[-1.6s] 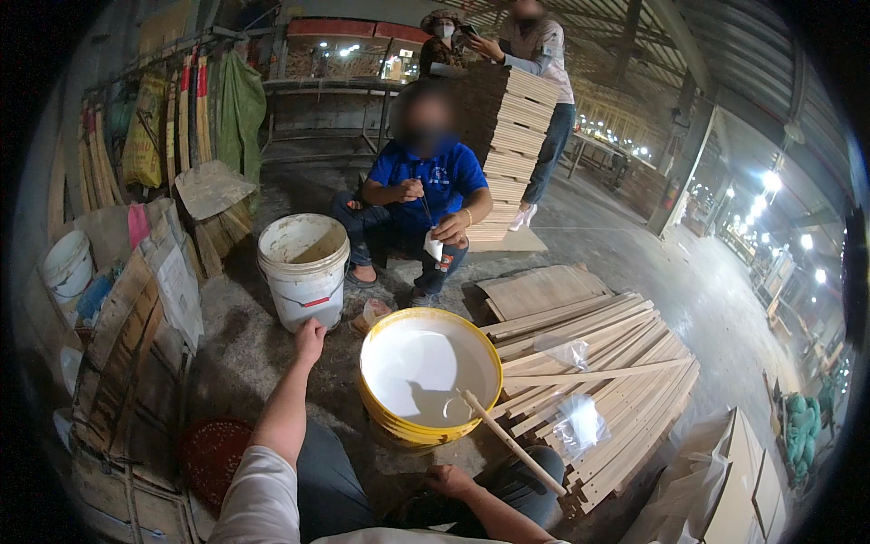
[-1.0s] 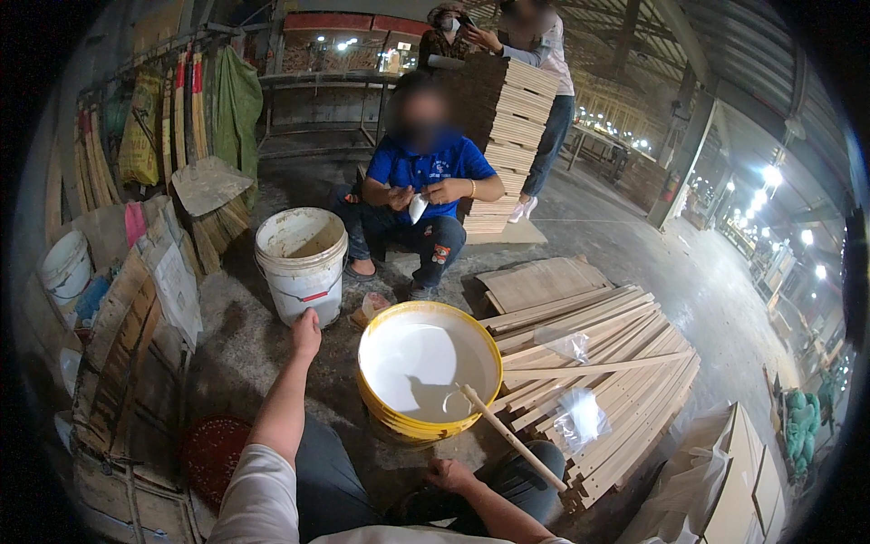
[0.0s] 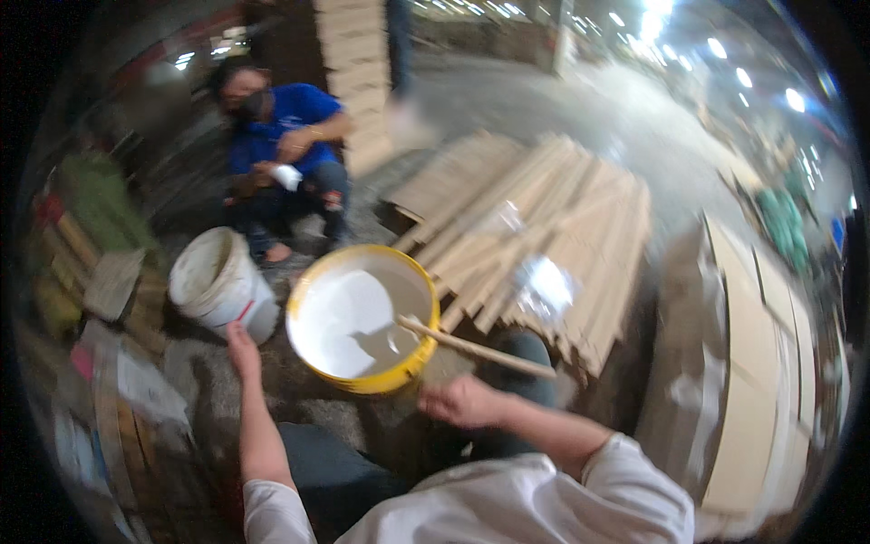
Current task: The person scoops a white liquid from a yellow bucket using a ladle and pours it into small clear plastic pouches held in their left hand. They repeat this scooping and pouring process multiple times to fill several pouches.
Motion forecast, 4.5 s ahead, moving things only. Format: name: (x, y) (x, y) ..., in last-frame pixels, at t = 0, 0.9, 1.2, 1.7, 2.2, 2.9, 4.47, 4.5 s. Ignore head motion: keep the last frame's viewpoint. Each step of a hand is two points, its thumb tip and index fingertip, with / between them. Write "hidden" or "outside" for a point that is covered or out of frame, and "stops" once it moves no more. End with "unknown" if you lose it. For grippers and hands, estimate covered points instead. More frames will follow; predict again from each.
small clear plastic pouch: hidden hidden hidden hidden hidden (504, 239) (241, 420) (240, 421)
left hand: (247, 322)/(243, 315) (226, 347)/(227, 356) (235, 341)/(235, 350) (232, 345)/(235, 355) (236, 345)/(237, 355) (317, 304)/(297, 286) (248, 427)/(241, 432) (246, 427)/(239, 433)
right hand: (435, 403)/(433, 395) (561, 297)/(569, 293) (563, 296)/(570, 293) (552, 306)/(563, 292) (566, 296)/(574, 298) (525, 245)/(525, 246) (255, 412)/(240, 395) (252, 412)/(239, 395)

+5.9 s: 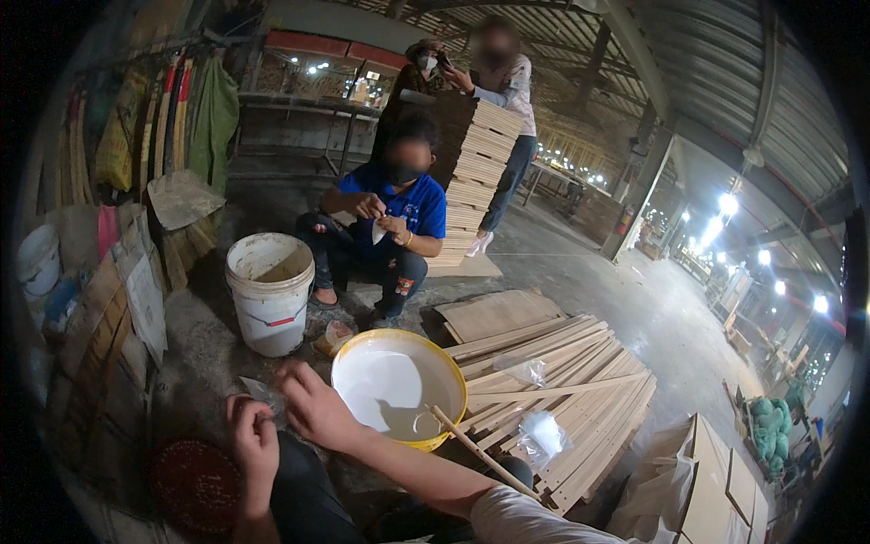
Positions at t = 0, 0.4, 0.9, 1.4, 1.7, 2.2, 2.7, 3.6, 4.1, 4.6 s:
small clear plastic pouch: (265, 396) (282, 434) (304, 473) (292, 495) (293, 439) (292, 429) (308, 428) (304, 433) (292, 411) (385, 455)
left hand: (264, 420)/(263, 408) (263, 421)/(261, 408) (273, 449)/(281, 458) (309, 446)/(310, 463) (245, 413)/(268, 394) (261, 414)/(261, 393) (276, 412)/(286, 415) (281, 409)/(289, 415) (261, 393)/(297, 396) (339, 434)/(377, 419)
right hand: (292, 411)/(281, 390) (300, 450)/(295, 437) (329, 459)/(322, 465) (341, 516)/(295, 508) (326, 468)/(286, 433) (301, 470)/(284, 445) (313, 469)/(300, 445) (327, 473)/(316, 448) (459, 420)/(456, 398) (496, 478)/(493, 467)

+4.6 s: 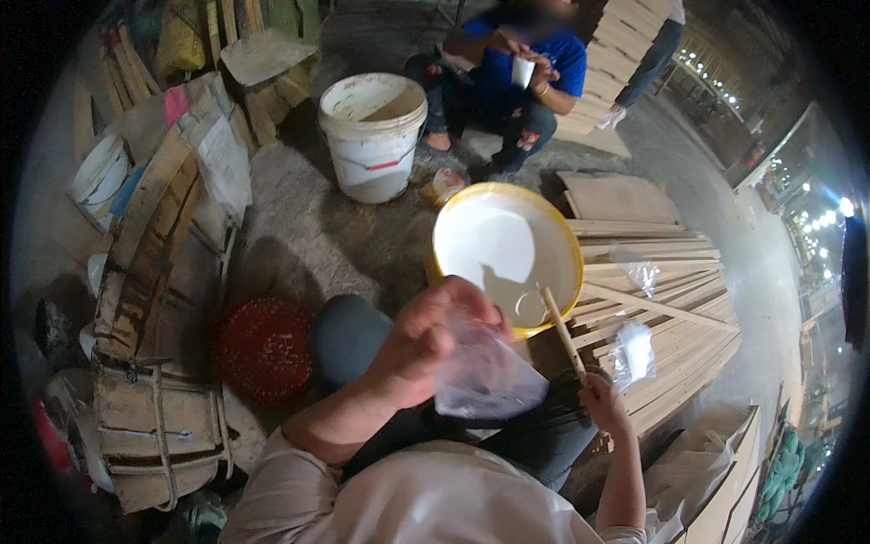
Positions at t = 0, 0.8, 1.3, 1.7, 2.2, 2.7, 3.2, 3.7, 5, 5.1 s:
ladle with wooden handle: (564, 335) (516, 277) (481, 279) (495, 278) (491, 257) (495, 242) (475, 280) (478, 272) (536, 225) (561, 225)
small clear plastic pouch: (483, 374) (349, 212) (355, 211) (346, 212) (350, 213) (351, 212) (352, 209) (351, 209) (425, 204) (459, 207)
left hand: (424, 341)/(480, 313) (322, 206)/(350, 205) (323, 204)/(351, 205) (319, 208)/(347, 204) (325, 206)/(350, 199) (325, 206)/(352, 203) (324, 204)/(353, 201) (323, 205)/(351, 199) (399, 195)/(421, 196) (436, 195)/(452, 199)
right hand: (577, 389)/(578, 374) (546, 321)/(541, 293) (512, 318)/(509, 300) (527, 325)/(518, 316) (530, 310)/(523, 297) (527, 305)/(521, 290) (489, 348)/(488, 328) (492, 340)/(489, 324) (545, 287)/(541, 269) (569, 293)/(565, 273)

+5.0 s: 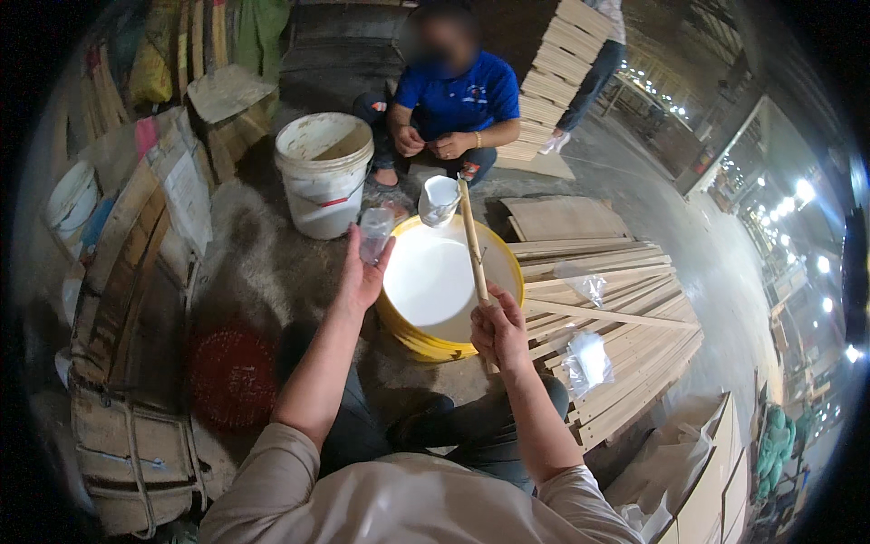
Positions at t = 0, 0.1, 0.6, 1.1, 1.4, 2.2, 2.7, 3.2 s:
ladle with wooden handle: (473, 246) (496, 244) (545, 234) (542, 224) (544, 221) (540, 223) (547, 220) (550, 221)
small clear plastic pouch: (374, 234) (405, 236) (473, 238) (481, 233) (481, 233) (480, 235) (488, 230) (488, 232)
left hand: (350, 226)/(371, 226) (383, 225)/(399, 229) (454, 222)/(464, 230) (461, 219)/(474, 227) (461, 219)/(475, 227) (462, 218)/(475, 224) (475, 221)/(482, 222) (476, 226)/(480, 225)
right hand: (486, 302)/(481, 286) (508, 305)/(504, 288) (548, 319)/(552, 293) (552, 318)/(559, 290) (554, 318)/(563, 291) (556, 318)/(565, 289) (561, 318)/(571, 286) (564, 318)/(574, 286)

